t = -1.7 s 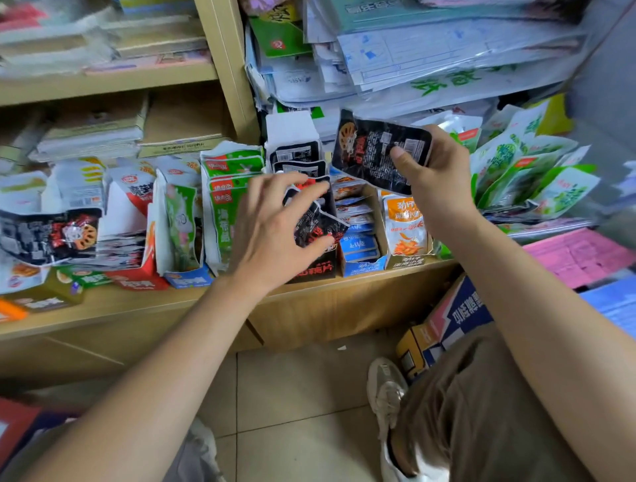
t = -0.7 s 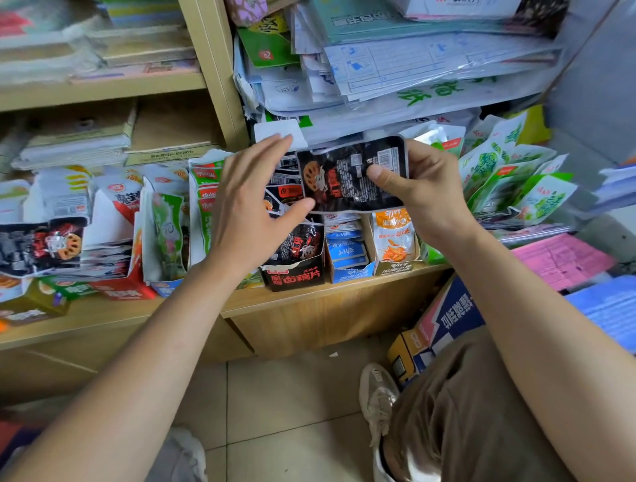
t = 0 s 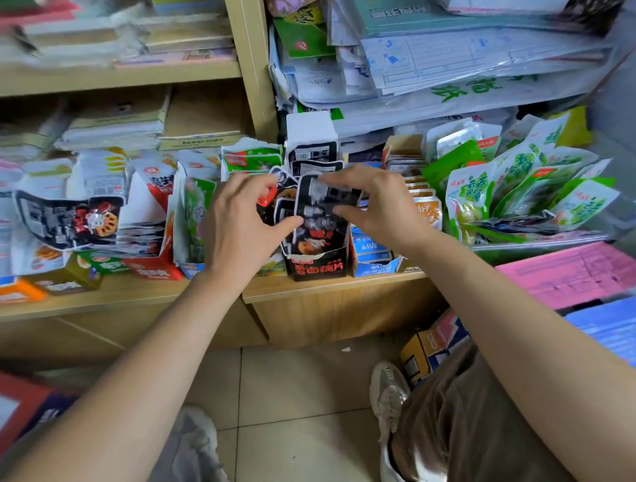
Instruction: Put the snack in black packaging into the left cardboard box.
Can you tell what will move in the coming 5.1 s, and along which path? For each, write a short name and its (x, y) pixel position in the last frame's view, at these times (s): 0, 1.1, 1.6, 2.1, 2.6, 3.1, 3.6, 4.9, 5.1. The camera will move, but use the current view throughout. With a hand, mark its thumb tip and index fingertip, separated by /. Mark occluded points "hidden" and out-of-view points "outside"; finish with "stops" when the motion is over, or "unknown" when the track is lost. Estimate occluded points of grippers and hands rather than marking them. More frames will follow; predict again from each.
black snack packet: (322, 214) (320, 230) stops
orange and white snack packet: (428, 213) (426, 228) (426, 241) (429, 233) (419, 225) stops
left hand: (304, 218)/(277, 177) (327, 230)/(310, 180) (360, 215)/(354, 181) (373, 201)/(369, 181) (401, 190)/(403, 143) (399, 196)/(410, 174) (340, 202)/(347, 173) (213, 202)/(218, 172) (161, 204)/(164, 182)
right hand: (335, 209)/(323, 175) (415, 232)/(413, 197) (433, 259)/(424, 238) (427, 233)/(422, 205) (422, 224)/(425, 168) (419, 228)/(432, 179) (412, 218)/(422, 167) (319, 225)/(320, 190) (266, 232)/(260, 199)

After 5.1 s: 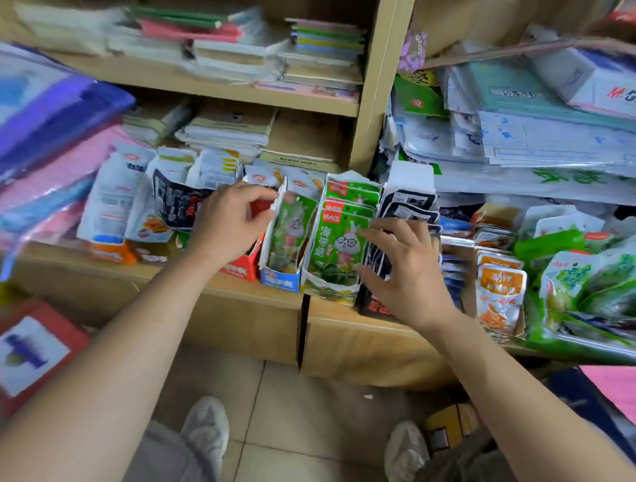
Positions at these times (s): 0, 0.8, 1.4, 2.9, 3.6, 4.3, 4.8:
green snack packet with rabbit picture: (291, 231) (270, 202) (365, 212) (328, 245) (305, 260) stops
red and white snack packets: hidden (283, 243) (283, 243) (267, 237) (274, 226) (295, 217) (308, 193)
left hand: (272, 212)/(279, 193) (253, 202)/(260, 200) (283, 216)/(286, 187) (243, 213)/(247, 208) (253, 199)/(243, 213) (227, 202)/(226, 167) (228, 252)/(239, 231)
right hand: (359, 263)/(362, 231) (292, 224)/(301, 200) (368, 211)/(375, 185) (296, 268)/(304, 232) (277, 255)/(285, 210) (305, 221)/(303, 215) (313, 200)/(312, 198)

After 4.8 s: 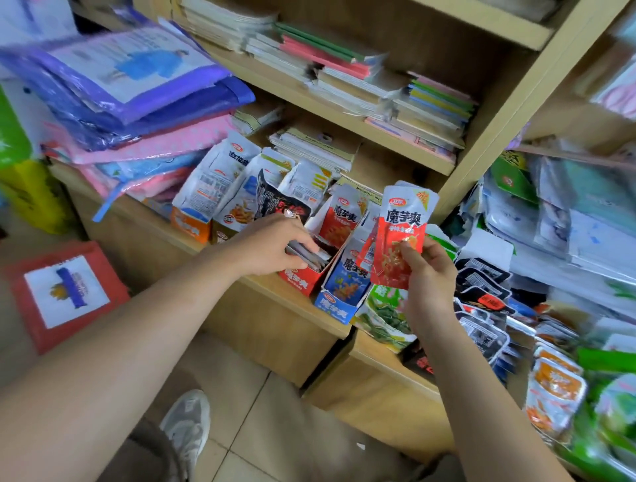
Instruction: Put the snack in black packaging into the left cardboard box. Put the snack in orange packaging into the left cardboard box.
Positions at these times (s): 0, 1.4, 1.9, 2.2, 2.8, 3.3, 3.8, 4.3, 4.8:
red and white snack packets: (401, 236) (359, 181) (355, 191) (327, 210) stops
blue and silver snack packets: (310, 255) (302, 241) (300, 245) (301, 244) (300, 247) (301, 249) (301, 247) (294, 230) (288, 231)
red and white snack packet: hidden hidden hidden hidden hidden hidden hidden (317, 244) (307, 233)
left hand: (307, 264)/(322, 248) (302, 225)/(304, 222) (299, 229)/(302, 223) (298, 228)/(302, 222) (294, 235)/(299, 228) (288, 237)/(295, 230) (291, 234)/(294, 225) (277, 206)/(280, 199) (264, 209)/(269, 204)
right hand: (404, 244)/(403, 241) (362, 204)/(368, 211) (362, 208)/(370, 214) (363, 214)/(372, 204) (332, 263)/(338, 230) (318, 265)/(333, 217) (317, 266)/(332, 232) (322, 272)/(334, 241) (320, 239)/(319, 243)

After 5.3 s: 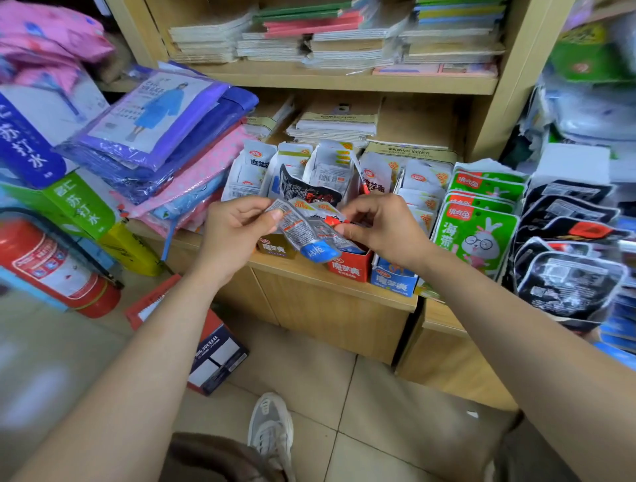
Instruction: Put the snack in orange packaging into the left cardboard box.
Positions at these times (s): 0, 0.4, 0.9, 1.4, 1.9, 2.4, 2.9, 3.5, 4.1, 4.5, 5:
black snack packet: (570, 287) (570, 287) (570, 287) (570, 287) (570, 287) (570, 287) (570, 287) (570, 287) (570, 287) (570, 287) (566, 300)
blue and silver snack packets: (304, 231) (304, 233) (322, 242) (284, 228) (317, 247) (434, 341) (552, 414) (603, 368) outside (634, 306) outside
red and white snack packet: (328, 217) (322, 197) (332, 208) (346, 230) hidden hidden hidden hidden hidden hidden hidden
left hand: (276, 214)/(282, 204) (274, 219)/(280, 211) (312, 230)/(317, 221) (261, 210)/(264, 198) (283, 219)/(287, 210) (397, 304)/(384, 272) (494, 388)/(530, 379) (555, 374)/(572, 364) (567, 305)/(573, 251) (560, 298)/(556, 235) (559, 291)/(566, 283)
right hand: (336, 229)/(340, 222) (348, 212)/(357, 219) (354, 215)/(359, 217) (360, 242)/(356, 211) (377, 274)/(386, 232) (471, 354)/(473, 320) (595, 413)/(575, 395) outside outside outside (614, 320)/(617, 276)

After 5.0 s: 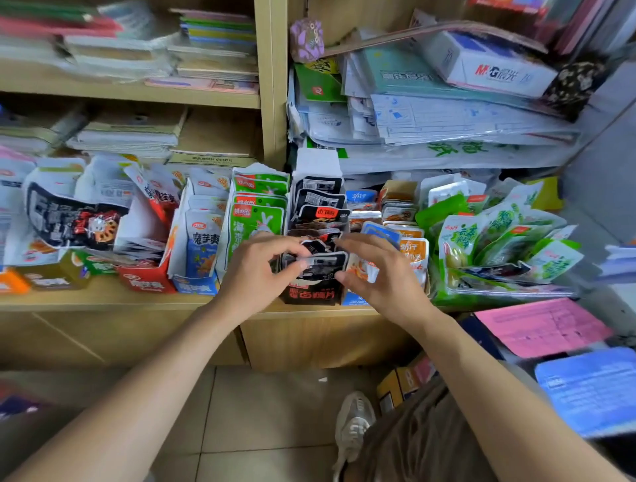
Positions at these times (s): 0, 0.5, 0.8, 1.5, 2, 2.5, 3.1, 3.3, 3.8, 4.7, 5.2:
black snack packet: (75, 220) (75, 220) (75, 220) (75, 220) (75, 220) (58, 212) (180, 190) (263, 174) (336, 197) (316, 224) (316, 224)
red and white snack packet: hidden hidden hidden (126, 251) (131, 228) (142, 235) stops
left hand: (305, 262)/(308, 255) (221, 261)/(227, 240) (140, 246)/(147, 223) (118, 247)/(117, 245) (100, 195)/(103, 169) (18, 206)/(12, 223) (137, 203)/(135, 189) (206, 237)/(203, 215) (297, 287)/(304, 240) (138, 239)/(122, 208) (100, 241)/(106, 244)
right hand: (336, 274)/(336, 242) (262, 280)/(250, 248) (180, 283)/(174, 238) (182, 228)/(175, 217) (137, 240)/(128, 212) (159, 254)/(153, 216) (205, 195)/(209, 179) (286, 176)/(289, 165) (357, 192)/(360, 194) (185, 260)/(182, 229) (131, 259)/(151, 243)

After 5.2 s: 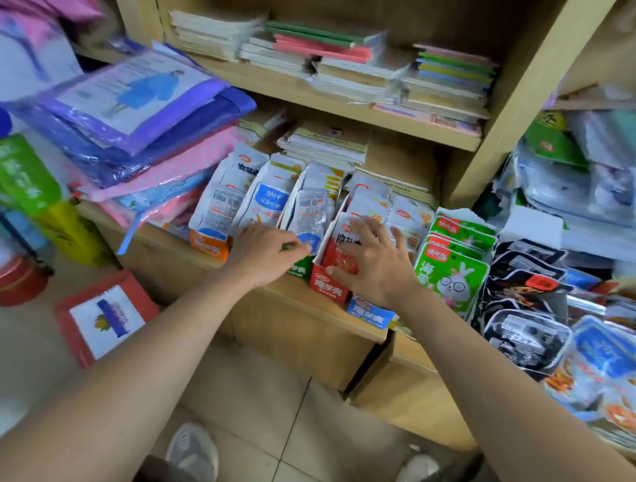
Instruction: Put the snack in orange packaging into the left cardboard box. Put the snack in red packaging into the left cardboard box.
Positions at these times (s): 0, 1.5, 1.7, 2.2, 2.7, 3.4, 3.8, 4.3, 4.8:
blue and silver snack packet: (310, 219) (272, 213) (274, 213) (239, 183) (304, 207) (287, 224) (320, 213) (305, 209) (268, 180)
bunch of blue and orange snack packets: hidden (292, 227) (295, 226) (280, 194) (358, 212) (445, 209) (437, 225) (414, 237) (389, 248)
red and white snack packet: hidden hidden hidden (303, 188) (314, 205) (328, 227) (342, 241) (331, 240) (331, 240)
left hand: (308, 242)/(303, 243) (289, 212)/(276, 209) (291, 212)/(280, 209) (253, 168)/(246, 159) (319, 185)/(308, 186) (305, 209)/(296, 208) (333, 212)/(328, 206) (318, 184)/(302, 196) (270, 190)/(263, 176)
right hand: (327, 267)/(338, 254) (326, 252)/(337, 221) (314, 270)/(315, 226) (320, 265)/(317, 234) (351, 222)/(344, 223) (457, 212)/(460, 209) (448, 224)/(450, 219) (431, 237)/(430, 231) (404, 245)/(407, 244)

